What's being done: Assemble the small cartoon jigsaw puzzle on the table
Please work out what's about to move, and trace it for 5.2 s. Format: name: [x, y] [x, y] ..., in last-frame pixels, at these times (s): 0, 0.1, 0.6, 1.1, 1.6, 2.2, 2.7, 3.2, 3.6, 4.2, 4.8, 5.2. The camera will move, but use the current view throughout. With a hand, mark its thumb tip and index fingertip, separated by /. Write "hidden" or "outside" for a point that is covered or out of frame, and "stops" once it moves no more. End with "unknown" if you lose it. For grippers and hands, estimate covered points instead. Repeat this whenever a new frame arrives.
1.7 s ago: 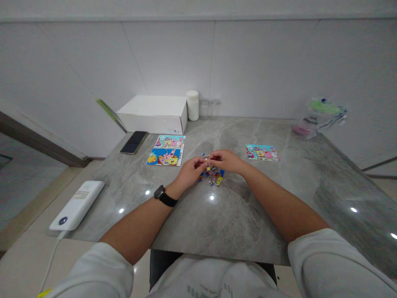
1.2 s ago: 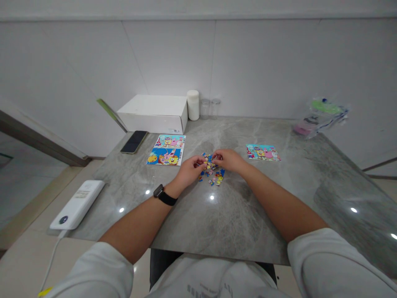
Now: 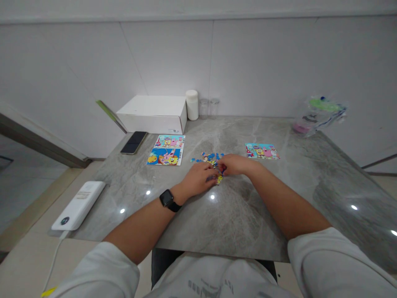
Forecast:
left hand: [217, 181]/[219, 177] [218, 185]/[220, 181] [216, 178]/[216, 176] [211, 178]/[213, 175] [206, 170]/[207, 165] [199, 177]/[199, 160] [196, 170]/[198, 163] [205, 158]/[204, 153] [207, 161]/[209, 158] [210, 188]/[211, 168] [206, 169]/[208, 158] [203, 180]/[205, 180]
right hand: [225, 174]/[222, 174] [226, 175]/[224, 175] [222, 165]/[218, 164] [225, 177]/[222, 177] [223, 171]/[221, 171] [224, 167]/[222, 158] [222, 157]/[219, 154] [220, 167]/[219, 163] [221, 163]/[219, 161] [227, 182]/[223, 171] [216, 168]/[215, 162] [222, 174]/[221, 173]

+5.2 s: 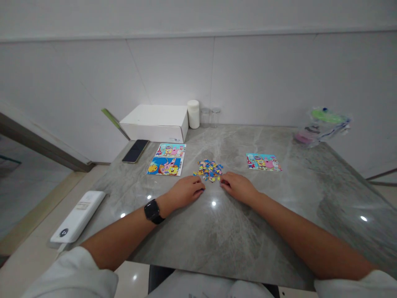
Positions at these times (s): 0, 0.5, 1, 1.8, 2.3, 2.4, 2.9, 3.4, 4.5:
pile of blue and yellow puzzle pieces: [210, 170] [209, 168] [208, 160] [209, 155] [209, 153] stops
turquoise and pink cartoon jigsaw puzzle: [264, 162] [264, 162] [264, 162] [264, 162] [264, 162] [264, 162] [262, 161] [247, 178] [217, 187]
left hand: [203, 192]/[205, 191] [200, 183]/[199, 166] [203, 169]/[202, 159] [199, 160]/[198, 154] [204, 163]/[202, 156] [205, 162]/[203, 155] [210, 162]/[208, 158] [210, 159]/[211, 158] [214, 181]/[212, 176]
right hand: [222, 186]/[221, 184] [219, 184]/[223, 169] [210, 170]/[214, 161] [217, 161]/[219, 157] [211, 161]/[215, 155] [212, 158]/[215, 154] [271, 161]/[274, 158] [256, 179]/[258, 174] [225, 181]/[224, 177]

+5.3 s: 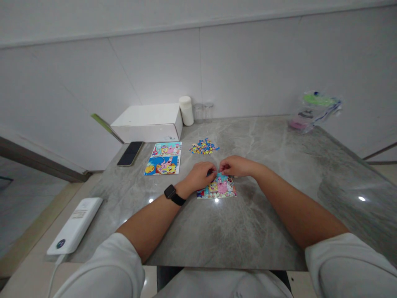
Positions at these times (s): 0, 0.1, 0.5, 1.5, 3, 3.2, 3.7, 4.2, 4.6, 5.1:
left hand: [216, 174]/[215, 174] [214, 171]/[215, 171] [214, 172]/[215, 169] [219, 174]/[219, 174] [218, 179]/[216, 173] [218, 180]/[216, 175] [215, 173]/[214, 172] [221, 184]/[220, 180] [221, 179]/[220, 178] [218, 173]/[216, 174]
right hand: [224, 173]/[222, 175] [223, 173]/[221, 174] [226, 173]/[223, 174] [225, 174]/[223, 174] [236, 178]/[236, 174] [237, 177]/[235, 174] [228, 168]/[224, 167] [228, 180]/[225, 179] [227, 179]/[226, 178] [224, 173]/[223, 171]

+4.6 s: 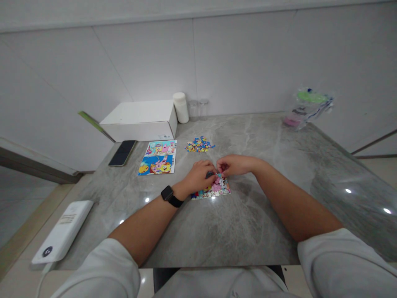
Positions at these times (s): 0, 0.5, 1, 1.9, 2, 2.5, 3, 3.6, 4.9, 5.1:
left hand: [217, 177]/[216, 177] [213, 172]/[212, 172] [211, 167]/[209, 168] [204, 164]/[200, 165] [204, 163]/[201, 164] [210, 168]/[211, 166] [219, 181]/[222, 172] [204, 163]/[209, 159] [228, 186]/[224, 181] [228, 184]/[225, 183]
right hand: [223, 177]/[222, 176] [220, 171]/[219, 169] [220, 163]/[218, 164] [222, 161]/[220, 160] [222, 165]/[219, 162] [222, 172]/[222, 167] [223, 168]/[222, 165] [228, 184]/[225, 180] [227, 179]/[227, 176] [228, 181]/[228, 179]

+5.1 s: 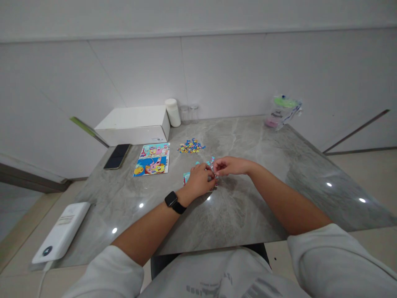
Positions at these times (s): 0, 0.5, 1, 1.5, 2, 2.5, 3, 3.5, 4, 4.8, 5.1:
left hand: [217, 180]/[215, 179] [215, 172]/[212, 173] [204, 163]/[203, 165] [202, 159]/[200, 162] [202, 158]/[201, 161] [200, 157]/[199, 160] [203, 159]/[202, 160] [199, 157]/[199, 160] [195, 161]/[194, 160] [193, 176]/[191, 175] [194, 176]/[193, 176]
right hand: [216, 176]/[216, 175] [212, 167]/[213, 165] [210, 159]/[209, 160] [205, 164]/[207, 166] [206, 163]/[209, 165] [207, 164]/[208, 167] [205, 162]/[207, 166] [206, 163]/[207, 164] [207, 163]/[206, 163] [199, 173]/[197, 173] [198, 172]/[197, 174]

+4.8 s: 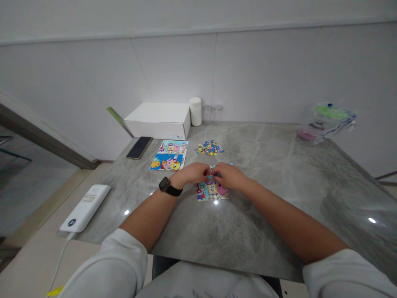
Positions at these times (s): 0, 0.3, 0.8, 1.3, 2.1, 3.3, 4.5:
turquoise and pink cartoon jigsaw puzzle: [212, 188] [213, 187] [214, 184] [215, 179] stops
left hand: [207, 180]/[206, 178] [208, 181]/[208, 181] [213, 178]/[210, 178] [215, 167]/[212, 168] [216, 164]/[214, 165] [204, 168]/[199, 169] [214, 173]/[212, 170]
right hand: [214, 178]/[212, 177] [213, 177]/[212, 179] [217, 171]/[213, 170] [214, 170]/[216, 171] [214, 167]/[218, 169] [226, 166]/[223, 163] [219, 169]/[219, 168]

